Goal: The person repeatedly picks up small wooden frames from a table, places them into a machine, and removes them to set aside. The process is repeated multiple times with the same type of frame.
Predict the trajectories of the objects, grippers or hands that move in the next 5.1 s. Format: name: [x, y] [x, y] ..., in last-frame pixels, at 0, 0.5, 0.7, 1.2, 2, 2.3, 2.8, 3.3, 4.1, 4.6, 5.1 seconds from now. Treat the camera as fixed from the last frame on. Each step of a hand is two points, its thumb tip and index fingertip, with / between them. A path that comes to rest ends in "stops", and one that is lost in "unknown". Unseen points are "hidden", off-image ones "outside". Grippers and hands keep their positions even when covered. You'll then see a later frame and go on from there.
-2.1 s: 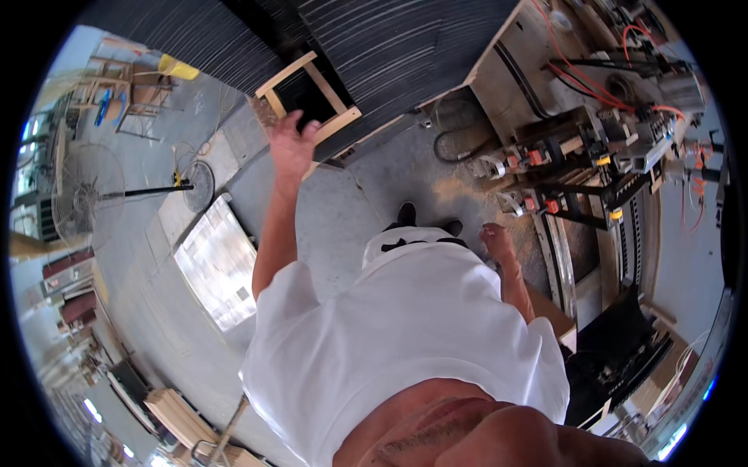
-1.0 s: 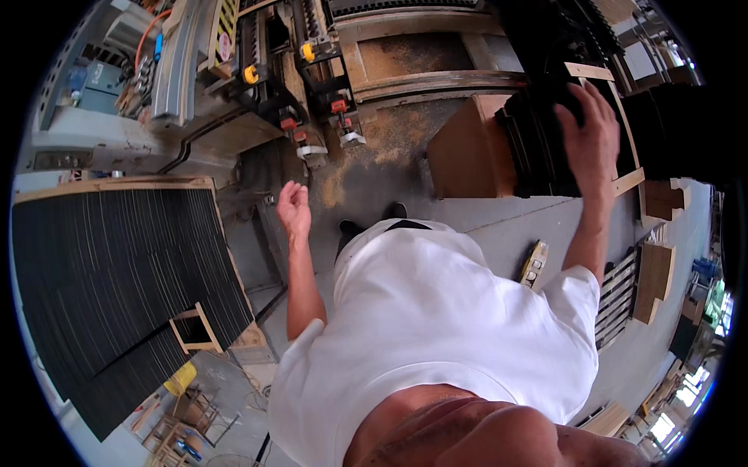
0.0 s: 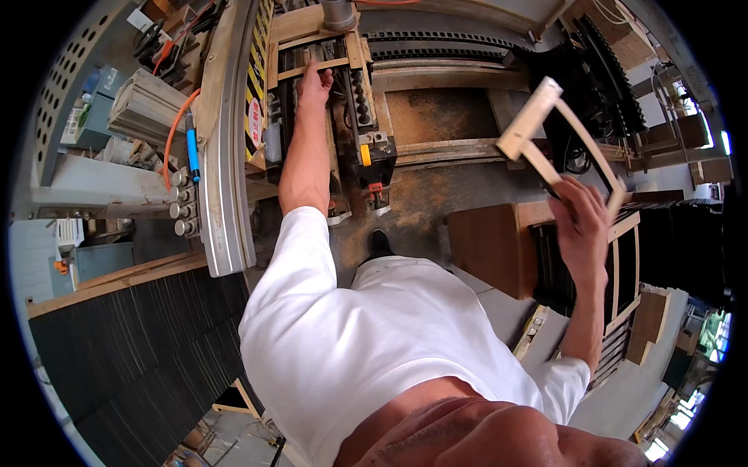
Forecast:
small wooden frame: [316, 55] [333, 163] [335, 204] [328, 244] [320, 277] [294, 337] [242, 410] [225, 386] [228, 404] stops
small wooden frame: [563, 152] [337, 81] [317, 82] [317, 53] [314, 57] [316, 45] [323, 57] stops
small wooden frame: [623, 271] [623, 271] [623, 271] [623, 271] [623, 271] [623, 271] [623, 271] [623, 271] [623, 271] [620, 266] [593, 198]
left hand: [312, 62]/[316, 65] [340, 188]/[345, 187] [342, 233]/[348, 231] [338, 265]/[343, 262] [336, 288]/[339, 286] [312, 344]/[312, 341] [249, 425]/[249, 419] [230, 393]/[228, 397] [241, 378]/[226, 380] [331, 260]/[323, 251] [325, 81]/[328, 85]
right hand: [558, 200]/[561, 186] [339, 104]/[330, 96] [319, 106]/[308, 101] [313, 70]/[305, 69] [308, 73]/[304, 71] [312, 62]/[313, 56] [324, 287]/[317, 287] [358, 295]/[355, 288] [432, 292]/[427, 281] [607, 285]/[612, 278] [584, 258]/[590, 244]

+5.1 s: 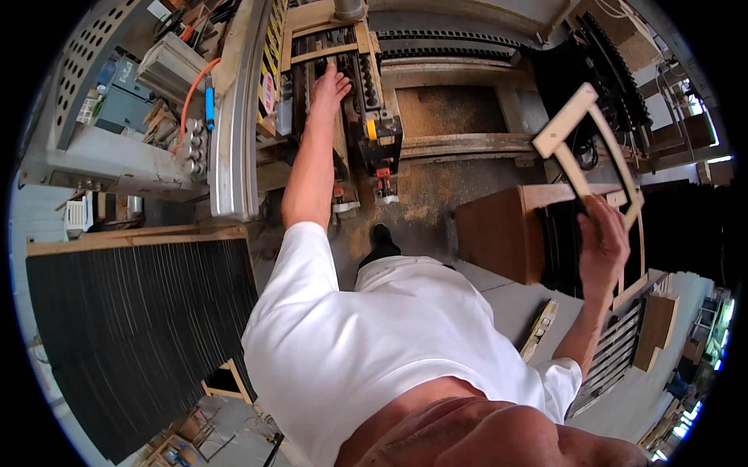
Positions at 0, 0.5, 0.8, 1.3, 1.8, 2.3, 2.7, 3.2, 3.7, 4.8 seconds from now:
small wooden frame: [328, 44] [336, 78] [339, 150] [325, 216] [321, 241] [292, 293] [260, 398] [222, 372] [224, 386] [224, 386]
small wooden frame: [590, 155] [382, 65] [323, 65] [319, 43] [324, 41] [323, 39] [302, 70] [302, 70] hidden hidden
small wooden frame: [629, 251] [629, 251] [629, 251] [629, 251] [629, 251] [629, 251] [629, 251] [629, 251] [629, 251] [611, 192]
left hand: [332, 66]/[335, 72] [341, 96]/[346, 96] [343, 181]/[350, 178] [337, 242]/[340, 238] [332, 257]/[334, 256] [311, 315]/[310, 311] [273, 413]/[271, 407] [226, 387]/[224, 385] [287, 341]/[283, 337] [364, 198]/[365, 195]
right hand: [588, 217]/[593, 200] [402, 97]/[391, 85] [338, 85]/[326, 79] [332, 58]/[320, 56] [331, 58]/[318, 55] [331, 55]/[322, 50] [292, 103]/[285, 96] [348, 286]/[340, 278] [364, 283]/[357, 271] [604, 236]/[610, 224]

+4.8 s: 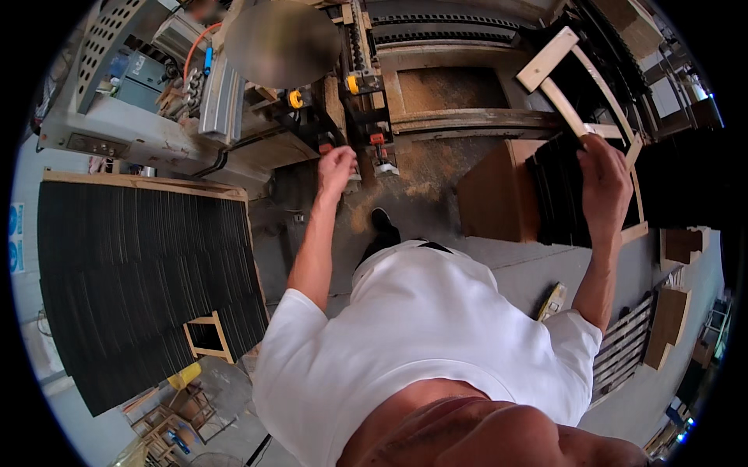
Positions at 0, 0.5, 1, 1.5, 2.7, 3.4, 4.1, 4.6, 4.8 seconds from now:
small wooden frame: hidden [313, 18] [314, 41] [319, 114] [298, 215] [222, 363] [201, 341] stops
small wooden frame: [581, 103] [456, 54] [359, 25] [315, 31] [312, 21] [317, 17] stops
left hand: [350, 151]/[352, 149] [315, 31]/[327, 38] [323, 62]/[330, 66] [325, 153]/[333, 150] [316, 233]/[318, 232] [226, 383]/[228, 378] [227, 323]/[211, 327] [229, 326]/[213, 326] [225, 311]/[214, 314]
right hand: [585, 153]/[588, 138] [474, 99]/[469, 84] [373, 45]/[368, 39] [324, 45]/[316, 44] [321, 30]/[316, 29] [313, 251]/[305, 247] [388, 234]/[387, 231] [403, 235]/[403, 233] [393, 219]/[390, 208]

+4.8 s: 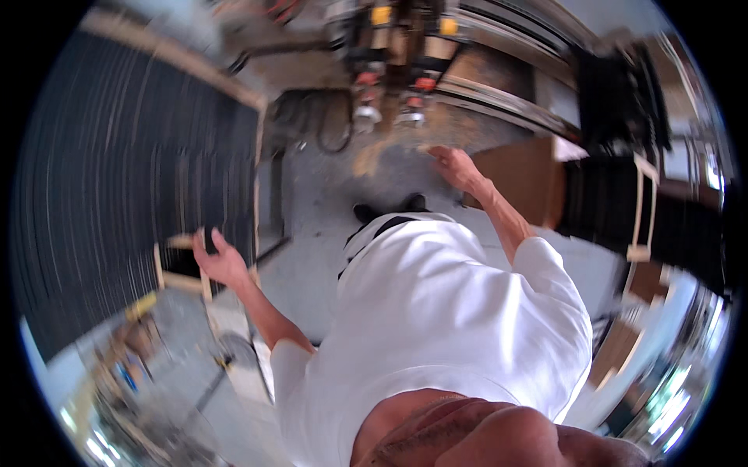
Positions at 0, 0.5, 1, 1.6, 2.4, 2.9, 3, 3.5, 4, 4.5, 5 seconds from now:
small wooden frame: outside outside outside outside [386, 68] [371, 88] [369, 92] [345, 121] [230, 285] [185, 257] [186, 266]
small wooden frame: [643, 208] [642, 209] [653, 174] [532, 19] outside outside outside outside outside stops
left hand: [221, 227]/[204, 230] [394, 140]/[385, 127] outside outside [374, 101]/[379, 103] [366, 113]/[369, 117] [366, 117]/[369, 121] [347, 149]/[347, 149] [230, 319]/[230, 313] [177, 279]/[180, 280] [247, 225]/[247, 219]
right hand: [436, 166]/[434, 155] [630, 206]/[638, 204] [639, 197]/[647, 190] [537, 47]/[538, 37] outside outside outside outside [360, 124]/[349, 119] [404, 174]/[402, 168] [421, 166]/[419, 159]

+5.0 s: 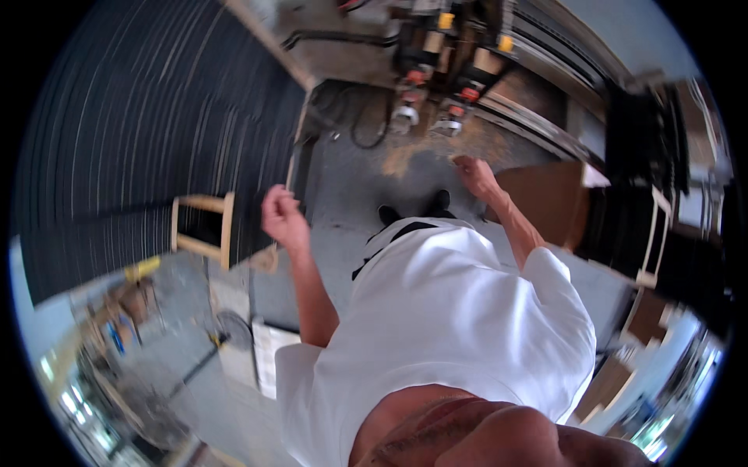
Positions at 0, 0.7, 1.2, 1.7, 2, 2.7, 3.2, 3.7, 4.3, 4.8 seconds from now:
small wooden frame: outside outside outside outside outside [462, 65] [437, 99] [405, 123] [239, 269] [199, 220]
small wooden frame: [654, 237] [654, 239] [674, 220] [615, 65] [536, 4] outside outside outside outside outside
left hand: [283, 197]/[284, 191] [460, 134]/[457, 130] [473, 13]/[470, 17] outside [478, 13]/[479, 18] [444, 99]/[448, 100] [428, 125]/[430, 129] [405, 148]/[401, 150] [240, 299]/[240, 291] [190, 240]/[190, 242]
right hand: [460, 171]/[459, 164] [646, 243]/[649, 240] [662, 235]/[667, 227] [618, 96]/[619, 87] [539, 23]/[537, 16] outside outside outside [467, 23]/[461, 16] [449, 175]/[444, 165]

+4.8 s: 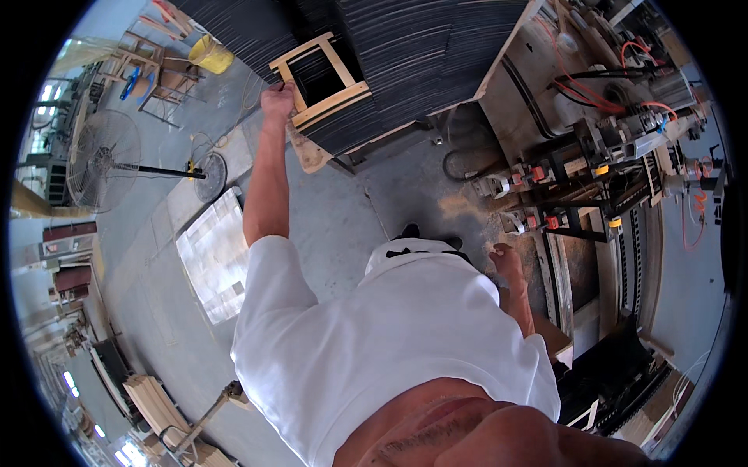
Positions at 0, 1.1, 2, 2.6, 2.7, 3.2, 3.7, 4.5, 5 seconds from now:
small wooden frame: [319, 78] [330, 89] stops
small wooden frame: [657, 173] [657, 173] [657, 173] [645, 182] [637, 194] [599, 211] [569, 207] [544, 199] [410, 162]
small wooden frame: [571, 430] [571, 430] [582, 428] [657, 257] [657, 230] [643, 172] [649, 167] [650, 169] [658, 179]
left hand: [293, 82]/[287, 83] [416, 134]/[412, 120] [630, 183]/[625, 180] [631, 180]/[627, 185] [618, 192]/[615, 196] [561, 210]/[560, 214] [534, 209]/[531, 213] [511, 207]/[507, 207] [368, 183]/[370, 183]
right hand: [491, 254]/[495, 245] [554, 298]/[565, 288] [568, 428]/[575, 429] [642, 272]/[647, 267] [642, 244]/[647, 239] [634, 182]/[635, 172] [640, 176]/[640, 167] [640, 174]/[641, 165] [656, 175]/[659, 169]

